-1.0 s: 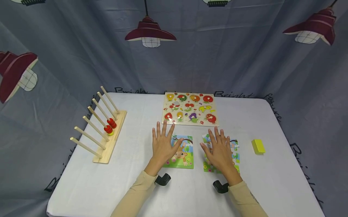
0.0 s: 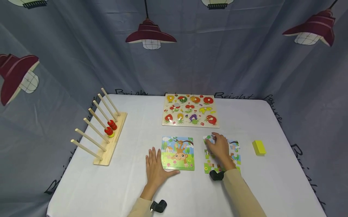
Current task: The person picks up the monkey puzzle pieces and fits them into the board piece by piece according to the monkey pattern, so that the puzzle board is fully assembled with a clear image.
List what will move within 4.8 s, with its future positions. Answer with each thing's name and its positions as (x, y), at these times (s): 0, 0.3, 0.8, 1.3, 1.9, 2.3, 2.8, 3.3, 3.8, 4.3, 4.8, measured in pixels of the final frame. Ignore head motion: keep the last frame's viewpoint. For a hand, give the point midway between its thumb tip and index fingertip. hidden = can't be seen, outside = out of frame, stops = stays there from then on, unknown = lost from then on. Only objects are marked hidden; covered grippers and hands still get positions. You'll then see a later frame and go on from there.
blue sky and cloud corner puzzle piece: (208, 139) (208, 139) (208, 139) (208, 139) (200, 141) (183, 143) (169, 142) stops
right hand: (213, 137) (212, 137) (212, 139) (212, 138) (205, 137) (188, 139) (173, 140) (172, 140) (172, 140) (173, 142) (171, 147)

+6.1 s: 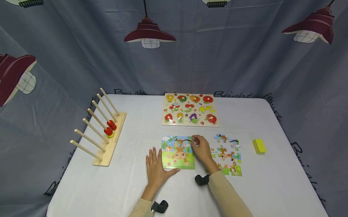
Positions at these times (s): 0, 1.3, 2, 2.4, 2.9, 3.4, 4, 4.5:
puzzle piece with branch and monkey tail: (220, 139) (220, 139) (220, 138) (220, 138) (212, 138) (192, 143) (179, 142) (177, 141)
right hand: (195, 140) (229, 137) (229, 137) (230, 138) (221, 138) (201, 140) (185, 140) (183, 140)

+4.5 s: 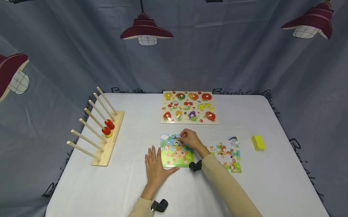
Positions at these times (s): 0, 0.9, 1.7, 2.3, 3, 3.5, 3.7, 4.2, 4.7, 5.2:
right hand: (183, 138) (180, 140) (169, 152) (170, 151) (170, 150) (186, 141) (202, 136) (240, 136) stops

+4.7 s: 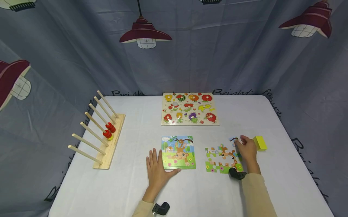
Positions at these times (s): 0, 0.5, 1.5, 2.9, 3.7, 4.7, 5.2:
blue corner puzzle piece with branch tip: (235, 142) (235, 142) (231, 142) (189, 143) stops
right hand: (243, 138) (241, 140) (239, 138) (194, 139) (192, 140) (184, 150) (176, 157)

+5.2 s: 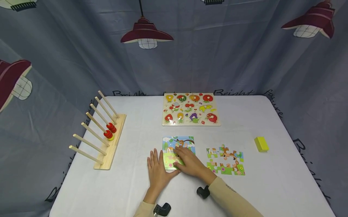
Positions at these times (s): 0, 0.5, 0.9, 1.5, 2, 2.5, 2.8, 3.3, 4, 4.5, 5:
green puzzle piece with little house: (212, 153) (212, 153) (212, 153) (212, 153) (212, 153) (212, 153) (212, 153) (212, 153) (213, 153) (213, 153) (204, 152)
right hand: (177, 157) (178, 154) (192, 145) (218, 143) (221, 149) (219, 152) (218, 153) (219, 153) (221, 153) (221, 152) (212, 151)

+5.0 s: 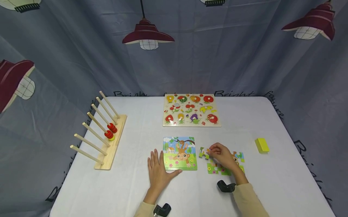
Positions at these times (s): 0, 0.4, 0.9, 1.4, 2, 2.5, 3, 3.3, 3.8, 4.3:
green puzzle piece with little house: (204, 153) (188, 154) (173, 151) (171, 151) stops
right hand: (212, 152) (193, 152) (179, 148) (176, 149) (177, 153) (175, 161) (174, 162) (173, 162) (177, 160) (198, 154)

